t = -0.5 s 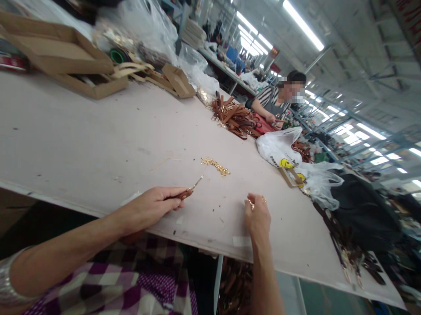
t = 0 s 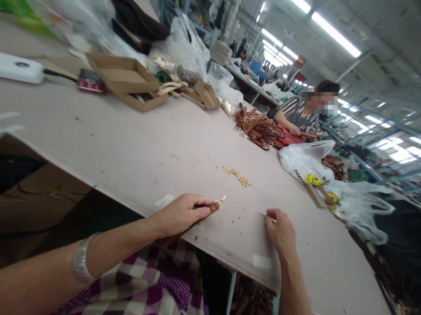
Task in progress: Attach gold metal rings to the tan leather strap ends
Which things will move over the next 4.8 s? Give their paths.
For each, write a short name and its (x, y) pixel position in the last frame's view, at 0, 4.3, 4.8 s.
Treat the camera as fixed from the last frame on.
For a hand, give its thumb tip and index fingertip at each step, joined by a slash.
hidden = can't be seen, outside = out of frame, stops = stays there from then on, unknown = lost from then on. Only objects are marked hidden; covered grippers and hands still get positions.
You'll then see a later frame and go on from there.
pile of tan leather straps: (257, 128) (257, 128) (253, 141)
left hand: (215, 210)/(220, 209) (212, 135)/(209, 129) (215, 138)/(216, 126)
right hand: (268, 216)/(267, 213) (269, 133)/(266, 137) (249, 109)/(248, 113)

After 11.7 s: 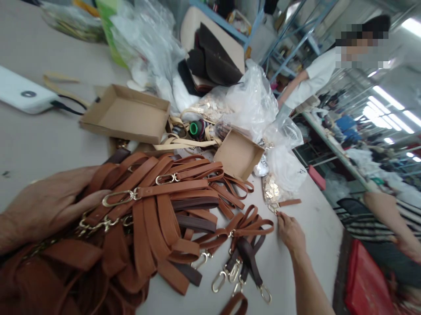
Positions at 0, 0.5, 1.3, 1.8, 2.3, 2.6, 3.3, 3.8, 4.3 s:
pile of tan leather straps: hidden hidden (143, 224) (148, 233) (137, 236) (103, 239) (66, 258) (76, 259) (83, 254)
right hand: (280, 218)/(279, 213) (287, 211)/(290, 196) (233, 226)/(249, 217) (212, 224)/(222, 218) (192, 215)/(196, 205) (154, 212)/(167, 197) outside outside outside

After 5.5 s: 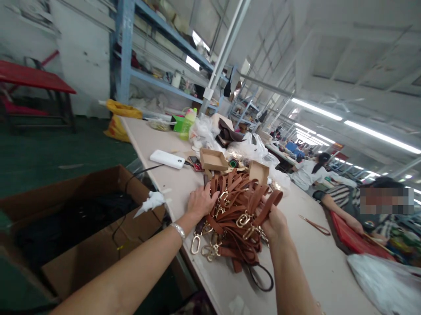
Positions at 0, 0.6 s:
tan leather strap with clasp: (266, 209) (299, 273)
right hand: (262, 195)/(260, 195) (297, 258)/(293, 252)

